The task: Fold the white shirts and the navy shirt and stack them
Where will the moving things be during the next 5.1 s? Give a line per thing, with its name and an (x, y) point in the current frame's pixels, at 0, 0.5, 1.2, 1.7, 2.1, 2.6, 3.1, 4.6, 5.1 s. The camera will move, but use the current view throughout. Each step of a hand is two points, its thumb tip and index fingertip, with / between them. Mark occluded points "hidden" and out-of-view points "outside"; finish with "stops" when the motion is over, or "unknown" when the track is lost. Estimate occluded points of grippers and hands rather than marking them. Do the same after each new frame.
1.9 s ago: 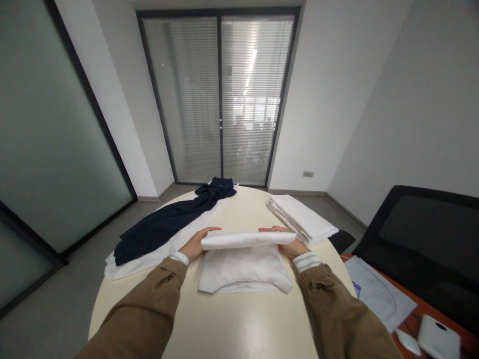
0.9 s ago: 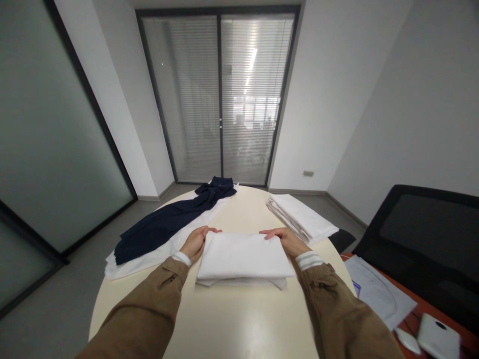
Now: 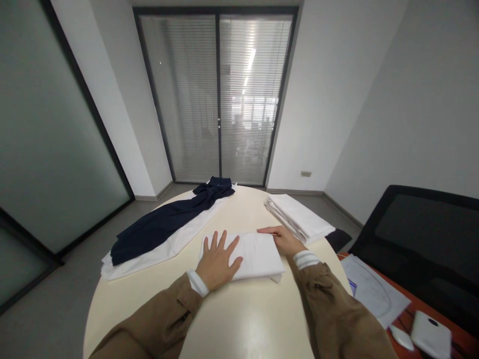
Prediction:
white shirt: (242, 256) (237, 256) (236, 255) (238, 255) (238, 247) (238, 243) (239, 237) hidden (302, 199)
left hand: (239, 259)/(239, 237) (232, 249)/(230, 233) (224, 240)/(219, 230) (216, 233)/(210, 222) (212, 224)/(209, 217) (215, 224)/(215, 221) (220, 231)/(216, 222) (220, 243)/(222, 237) (219, 243)/(223, 238)
right hand: (262, 235)/(257, 233) (241, 246)/(240, 233) (247, 239)/(251, 232) (254, 232)/(255, 233) (260, 230)/(260, 226) (261, 238)/(256, 228) (260, 241)/(256, 229) unknown

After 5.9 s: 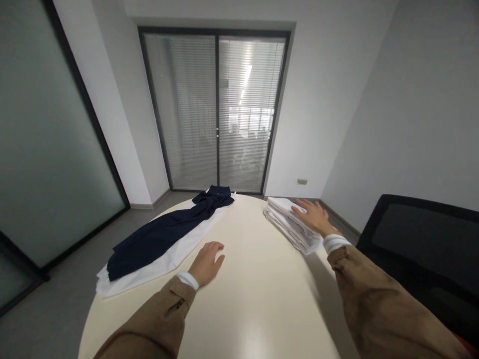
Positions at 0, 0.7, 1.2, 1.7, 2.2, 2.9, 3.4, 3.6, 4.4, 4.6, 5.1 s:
navy polo shirt: (165, 229) (167, 227) (168, 228) (193, 227) (212, 242) (239, 270) (241, 269) (242, 271) (240, 270) (236, 270) (234, 269)
left hand: (222, 255)/(225, 250) (191, 236)/(186, 230) (178, 237)/(177, 234) (209, 238)/(215, 231) (250, 278)/(253, 265) (253, 287)/(257, 270) (248, 287)/(256, 285) (245, 275)/(250, 271) (200, 240)/(202, 236) (188, 239)/(187, 230) (184, 243)/(181, 236)
right hand: (293, 208)/(297, 201) (273, 223)/(272, 214) (267, 235)/(265, 228) (262, 238)/(259, 233) (247, 253)/(242, 239) (270, 236)/(265, 236) (254, 250)/(250, 251) (257, 246)/(251, 239) (273, 236)/(269, 232) (269, 238)/(264, 232) (263, 236)/(263, 234)

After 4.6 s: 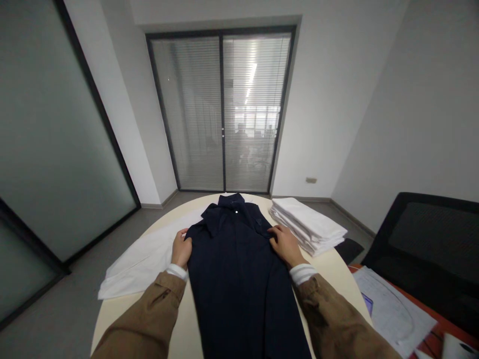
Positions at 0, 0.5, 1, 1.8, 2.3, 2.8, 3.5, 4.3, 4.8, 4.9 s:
left hand: (192, 237)/(191, 229) (187, 241)/(186, 235) (202, 241)/(207, 228) (182, 224)/(177, 217) (215, 271)/(221, 258) (238, 298)/(241, 290) (229, 319)/(222, 311) (200, 238)/(198, 231) (189, 228)/(183, 217) (186, 225)/(182, 215)
right hand: (273, 238)/(268, 232) (266, 236)/(267, 234) (276, 225)/(278, 230) (258, 250)/(262, 225) (281, 253)/(272, 241) unknown

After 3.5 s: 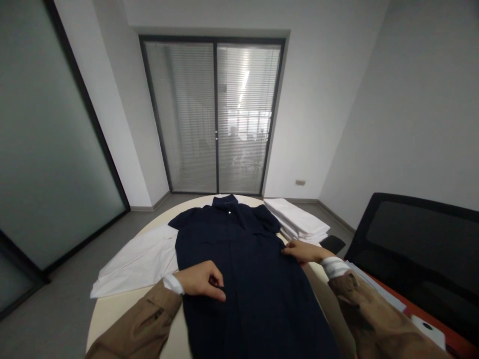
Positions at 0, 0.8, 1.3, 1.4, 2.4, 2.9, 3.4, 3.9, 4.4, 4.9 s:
navy polo shirt: (237, 269) (232, 270) (228, 266) (228, 264) (228, 253) (229, 254) (231, 255) (232, 255) (223, 249) (220, 245)
left hand: (226, 303)/(220, 299) (196, 236)/(194, 229) (185, 227)/(179, 217) (182, 224)/(177, 215) (169, 208)/(172, 212) unknown
right hand: (279, 256)/(286, 258) (293, 272)/(298, 265) (261, 273)/(257, 259) (247, 257)/(249, 251) (220, 271)/(213, 244) unknown

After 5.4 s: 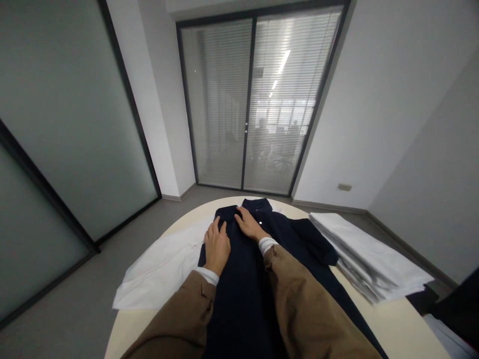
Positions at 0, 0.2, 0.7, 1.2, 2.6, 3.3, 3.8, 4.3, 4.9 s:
navy polo shirt: (254, 277) (254, 278) (252, 276) (253, 278) (263, 297) (263, 310) (265, 308) (269, 312) (276, 318)
left hand: (224, 236)/(224, 223) (231, 238)/(233, 229) (227, 239)/(228, 232) (224, 237)/(223, 226) (217, 235)/(211, 237) (208, 258)/(201, 248) (212, 255)/(213, 243) (233, 278)/(243, 250) (230, 314)/(236, 288)
right hand: (235, 216)/(236, 207) (233, 222)/(235, 215) (228, 221)/(228, 217) (231, 219)/(238, 212) (245, 278)/(244, 253) (247, 279)/(245, 256) (248, 278)/(246, 256) (252, 265)/(248, 248) (257, 260)/(255, 242)

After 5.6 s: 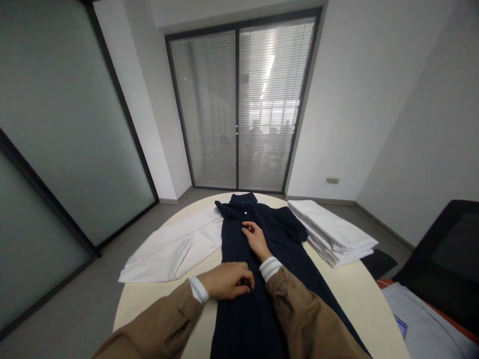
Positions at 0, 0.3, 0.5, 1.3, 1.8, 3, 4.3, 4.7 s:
navy polo shirt: (260, 271) (260, 271) (259, 269) (253, 262) (252, 251) (253, 250) (252, 272) (250, 272)
left hand: (247, 293)/(253, 292) (248, 304)/(257, 308) (255, 314)/(260, 309) (238, 261)/(238, 241) (237, 258)/(237, 239) (238, 266)/(242, 244) (230, 266)/(230, 254) (221, 245)/(211, 229)
right hand: (243, 228)/(243, 224) (247, 230)/(247, 226) (247, 233)/(247, 226) (234, 213)/(238, 212) (226, 201)/(228, 203) (228, 206)/(230, 197) (282, 232)/(291, 225) (291, 234)/(296, 228)

